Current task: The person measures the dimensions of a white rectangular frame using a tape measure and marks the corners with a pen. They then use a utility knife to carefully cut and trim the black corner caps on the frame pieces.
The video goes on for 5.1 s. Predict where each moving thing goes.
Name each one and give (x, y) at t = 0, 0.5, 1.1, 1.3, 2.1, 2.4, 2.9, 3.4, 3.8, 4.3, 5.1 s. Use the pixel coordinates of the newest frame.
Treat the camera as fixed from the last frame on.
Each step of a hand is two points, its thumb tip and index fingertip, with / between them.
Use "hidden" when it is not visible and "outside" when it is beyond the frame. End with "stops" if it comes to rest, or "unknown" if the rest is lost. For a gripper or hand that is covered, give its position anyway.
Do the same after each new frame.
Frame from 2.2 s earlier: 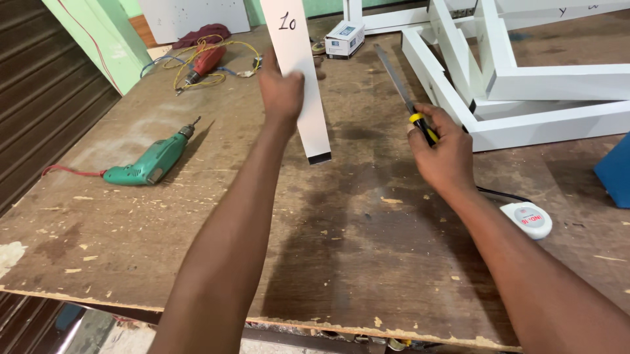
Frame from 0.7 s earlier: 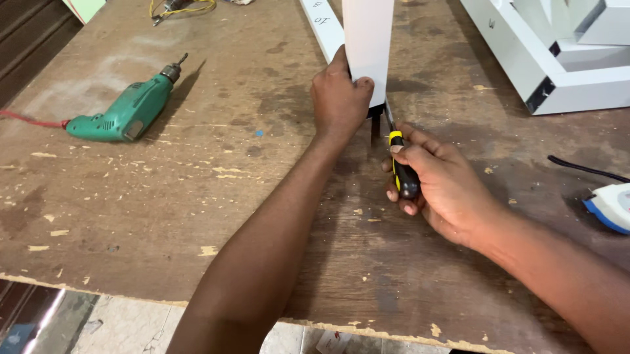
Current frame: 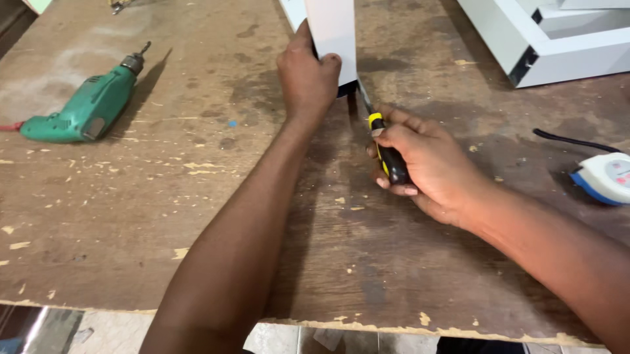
white rectangular frame marked 10: (332, 25) (333, 9) (335, 21) (335, 19) (334, 18) (336, 25) (336, 29) (339, 23) (338, 29) (340, 40) (339, 37)
flat metal file with yellow and black handle: (372, 112) (373, 120) (374, 116) (386, 106) (377, 115) (378, 118) (456, 59) (431, 99) (440, 113) (432, 116) (429, 114)
left hand: (329, 56)/(321, 22) (330, 57)/(324, 22) (331, 55)/(324, 22) (330, 55)/(326, 22) (328, 56)/(322, 24) (330, 55)/(323, 18) (329, 55)/(322, 22) (334, 58)/(325, 21) (330, 60)/(325, 26) (331, 57)/(328, 35) (327, 58)/(327, 35)
right hand: (374, 145)/(368, 115) (382, 153)/(381, 121) (375, 149)/(368, 118) (391, 137)/(383, 122) (391, 143)/(378, 116) (391, 142)/(380, 126) (484, 86)/(478, 59) (461, 118)/(461, 97) (467, 129)/(465, 118) (454, 135)/(453, 116) (457, 130)/(453, 115)

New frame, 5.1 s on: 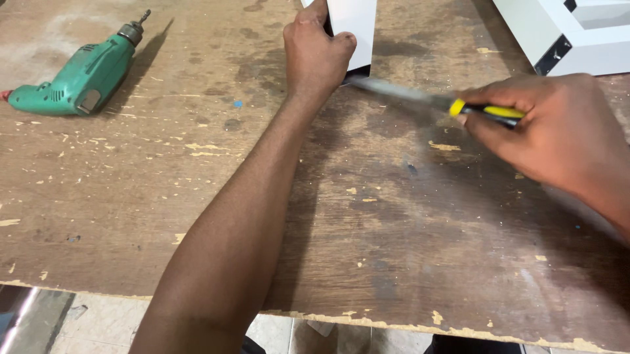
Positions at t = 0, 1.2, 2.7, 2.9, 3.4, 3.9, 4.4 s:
white rectangular frame marked 10: (353, 16) (352, 17) (348, 14) (348, 14) (346, 5) outside outside
flat metal file with yellow and black handle: (445, 104) (428, 111) (425, 113) (428, 112) (427, 110) (415, 116) (386, 110)
right hand: (474, 122)/(470, 106) (460, 126)/(463, 106) (451, 128)/(448, 107) (456, 127)/(450, 109) (451, 130)/(449, 107) (443, 155)/(432, 113) (405, 185)/(401, 148)

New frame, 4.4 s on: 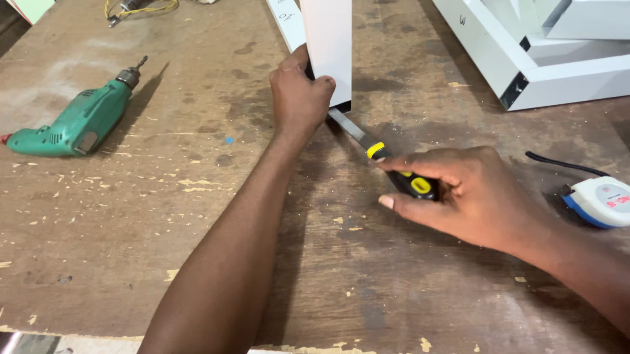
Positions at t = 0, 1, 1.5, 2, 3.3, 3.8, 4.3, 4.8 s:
white rectangular frame marked 10: (328, 34) (324, 19) (326, 22) (315, 11) (295, 9) outside outside (298, 11)
flat metal file with yellow and black handle: (367, 144) (366, 128) (444, 142) (392, 100) (384, 122) (393, 120) (384, 120) (387, 126)
left hand: (324, 80)/(318, 48) (325, 83)/(322, 53) (324, 84)/(319, 51) (314, 80)/(320, 54) (299, 81)/(309, 46) (305, 81)/(310, 59) (309, 84)/(313, 70) (304, 79)/(314, 68)
right hand: (389, 213)/(384, 177) (399, 172)/(406, 140) (483, 160)/(491, 156) (421, 122)/(403, 103) (404, 147)/(395, 127) (418, 149)/(407, 120) (407, 143)/(396, 122) (406, 147)/(398, 128)

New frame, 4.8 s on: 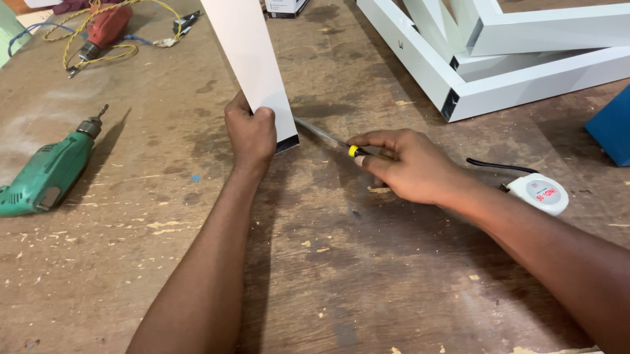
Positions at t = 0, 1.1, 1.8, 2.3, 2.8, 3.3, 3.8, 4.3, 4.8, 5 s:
white rectangular frame marked 10: (248, 51) (238, 54) (241, 13) (258, 3) outside (264, 7) (259, 8) (251, 5) outside (252, 14)
flat metal file with yellow and black handle: (345, 147) (345, 138) (410, 34) outside outside outside outside outside outside outside
left hand: (262, 112)/(272, 100) (251, 117)/(264, 99) (266, 109)/(270, 84) (277, 105)/(278, 76) (278, 101)/(281, 82) (276, 99)/(278, 79) (275, 95)/(280, 81) (272, 99)/(277, 84) (273, 95)/(278, 86) (269, 104)/(278, 83)
right hand: (364, 165)/(356, 147) (368, 162)/(363, 130) (408, 79)/(411, 55) outside outside outside outside outside outside outside

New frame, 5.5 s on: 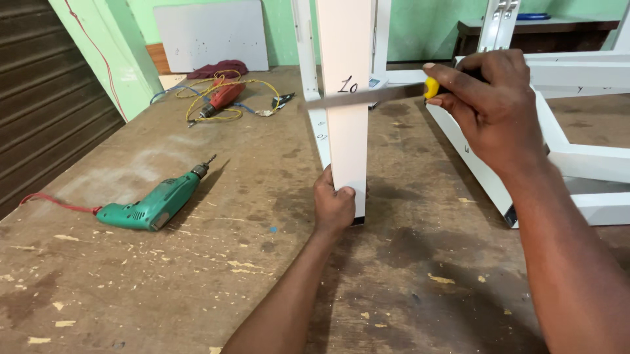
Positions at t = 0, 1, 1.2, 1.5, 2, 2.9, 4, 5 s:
white rectangular frame marked 10: (348, 116) (336, 112) (336, 112) (336, 101) (338, 111) (347, 114) (360, 107) (365, 107)
flat metal file with yellow and black handle: (413, 90) (414, 87) (411, 88) (401, 105) (391, 143) (421, 104) (369, 166) (372, 182)
right hand: (437, 96)/(435, 72) (429, 101)/(427, 76) (427, 105)/(424, 79) (424, 110)/(421, 82) (418, 157)/(408, 134) (441, 133)/(439, 112) (353, 185)/(372, 144) (364, 215)/(374, 181)

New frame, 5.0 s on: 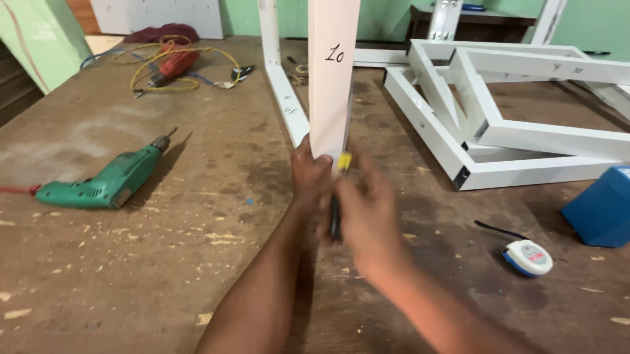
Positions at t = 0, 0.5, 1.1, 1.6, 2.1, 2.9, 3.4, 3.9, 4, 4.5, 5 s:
white rectangular frame marked 10: (332, 81) (330, 83) (329, 83) (330, 82) (328, 83) (329, 83) (329, 84) (328, 122) (326, 124) (325, 113) (317, 98)
flat metal file with yellow and black handle: (345, 150) (344, 174) (353, 117) (338, 201) (336, 193) (340, 165) (337, 220) (340, 224) (338, 202) (380, 139) (371, 150)
right hand: (340, 181)/(346, 150) (334, 198)/(339, 161) (345, 142)/(352, 104) (331, 209)/(340, 177) (328, 201)/(335, 174) (332, 190)/(337, 162) (330, 235)/(336, 206) (335, 242)/(339, 217) (335, 218)/(335, 198) (379, 165)/(385, 138) (381, 161)/(378, 148)

